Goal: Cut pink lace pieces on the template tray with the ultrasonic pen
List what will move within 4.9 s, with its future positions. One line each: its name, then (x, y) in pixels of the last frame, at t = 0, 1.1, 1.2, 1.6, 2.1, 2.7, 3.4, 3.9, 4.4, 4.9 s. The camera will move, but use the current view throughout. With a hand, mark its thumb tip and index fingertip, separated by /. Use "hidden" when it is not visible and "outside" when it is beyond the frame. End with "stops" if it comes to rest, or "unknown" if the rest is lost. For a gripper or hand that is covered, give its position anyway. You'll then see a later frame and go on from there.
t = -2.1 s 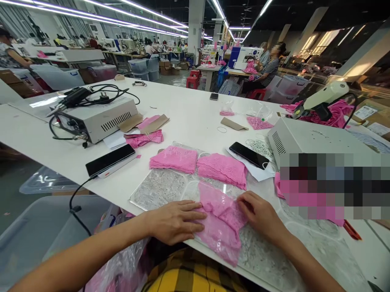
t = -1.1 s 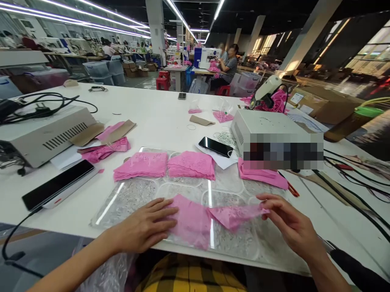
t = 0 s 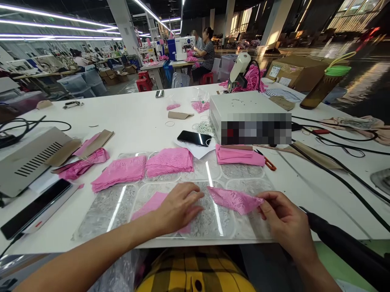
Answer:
sheer pink lace piece: (236, 200) (231, 213) (235, 215) (237, 213) (234, 219) (224, 209) (234, 210) stops
left hand: (202, 207)/(205, 196) (233, 193)/(238, 191) (227, 210)/(233, 206) (196, 201)/(202, 198) (179, 211)/(188, 199) (201, 198)/(208, 194) (232, 158)/(231, 151) (230, 151)/(229, 147) (226, 148)/(225, 142) (227, 159)/(228, 155)
right hand: (259, 199)/(257, 199) (262, 215)/(265, 222) (266, 220)/(270, 227) (270, 232)/(267, 226) (218, 197)/(215, 200) (231, 197)/(223, 193) (243, 160)/(235, 159) (244, 159)/(232, 156) (241, 160)/(234, 150) (241, 160)/(234, 152)

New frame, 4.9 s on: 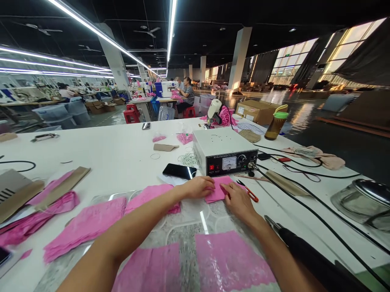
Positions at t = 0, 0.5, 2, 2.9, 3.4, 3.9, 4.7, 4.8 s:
orange thread snips: (249, 192) (249, 192) (249, 192) hidden hidden hidden (232, 194) (233, 194)
left hand: (214, 193)/(215, 190) (208, 199)/(208, 197) (213, 192)/(214, 188) (214, 187)/(212, 181) (214, 193)/(213, 187) (215, 196)/(215, 189) unknown
right hand: (228, 193)/(220, 185) (228, 192)/(221, 187) (217, 194)/(214, 192) (229, 181)/(233, 176) (243, 188)/(247, 184) unknown

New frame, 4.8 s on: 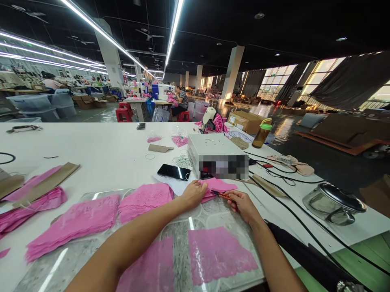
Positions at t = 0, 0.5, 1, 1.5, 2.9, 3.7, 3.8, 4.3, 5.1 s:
plain pink fabric piece: hidden hidden (216, 185) (211, 186) (226, 229) (224, 246) (223, 246) (219, 243) (219, 240)
plain pink fabric piece: hidden hidden hidden hidden (225, 228) (223, 249) (221, 249) (214, 243) (212, 239)
right hand: (225, 191)/(223, 192) (225, 190)/(225, 189) (227, 194)/(228, 192) (225, 191)/(221, 191) (254, 242)/(244, 238) (258, 263)/(245, 258) (259, 262)/(248, 257) (262, 261)/(257, 258) (258, 260)/(254, 256)

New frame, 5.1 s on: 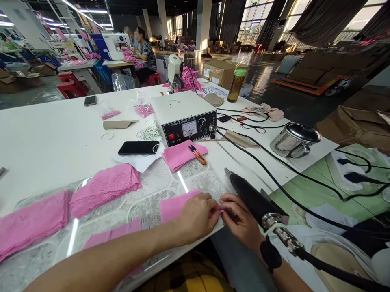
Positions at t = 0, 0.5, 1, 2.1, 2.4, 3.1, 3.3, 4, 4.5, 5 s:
plain pink fabric piece: (183, 208) (182, 206) (192, 221) (160, 240) (160, 240) (160, 240) (160, 240) (192, 213) (189, 212) (188, 211)
plain pink fabric piece: (182, 206) (181, 204) (195, 207) (114, 264) (109, 267) (105, 274) (100, 273) (93, 262) stops
left hand: (217, 211)/(216, 217) (214, 211)/(220, 219) (197, 197)/(197, 203) outside outside outside outside (176, 240)/(185, 217) (179, 241)/(185, 216) (179, 240)/(185, 215)
right hand: (224, 210)/(220, 208) (227, 210)/(220, 207) (226, 213)/(220, 211) (151, 228)/(154, 234) (142, 223)/(143, 230) (139, 239)/(139, 241) (166, 228)/(164, 229) (229, 209)/(227, 209) (224, 204)/(225, 210) (224, 203)/(225, 210)

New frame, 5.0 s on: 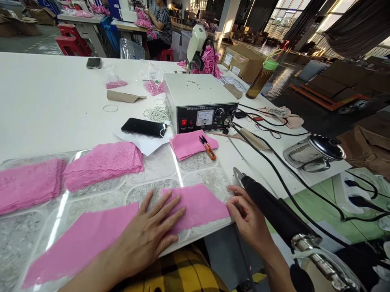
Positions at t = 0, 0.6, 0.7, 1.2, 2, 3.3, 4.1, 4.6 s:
left hand: (177, 232)/(187, 208) (176, 231)/(186, 207) (176, 231)/(185, 207) (176, 231)/(185, 207) (176, 231)/(184, 207) (175, 230)/(182, 206) (188, 228)/(201, 210) (195, 225)/(204, 200)
right hand: (230, 203)/(229, 210) (229, 204)/(228, 209) (229, 204)/(228, 209) (228, 204)/(228, 209) (228, 201)/(226, 206) (228, 199)/(226, 204) (226, 198)/(225, 202) (229, 204)/(226, 201)

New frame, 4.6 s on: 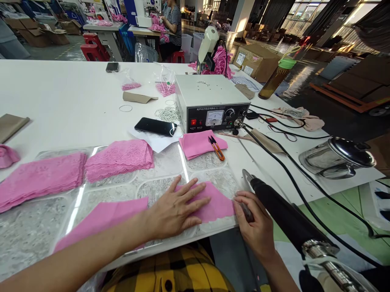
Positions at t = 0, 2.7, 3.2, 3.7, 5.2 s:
black ultrasonic cutting pen: (286, 215) (286, 215) (286, 215) hidden (352, 234)
left hand: (202, 222)/(211, 199) (213, 229)/(224, 207) (212, 228)/(225, 207) (216, 225)/(225, 205) (217, 227)/(228, 210)
right hand: (237, 205)/(234, 202) (238, 216)/(236, 208) (239, 219)/(232, 210) unknown

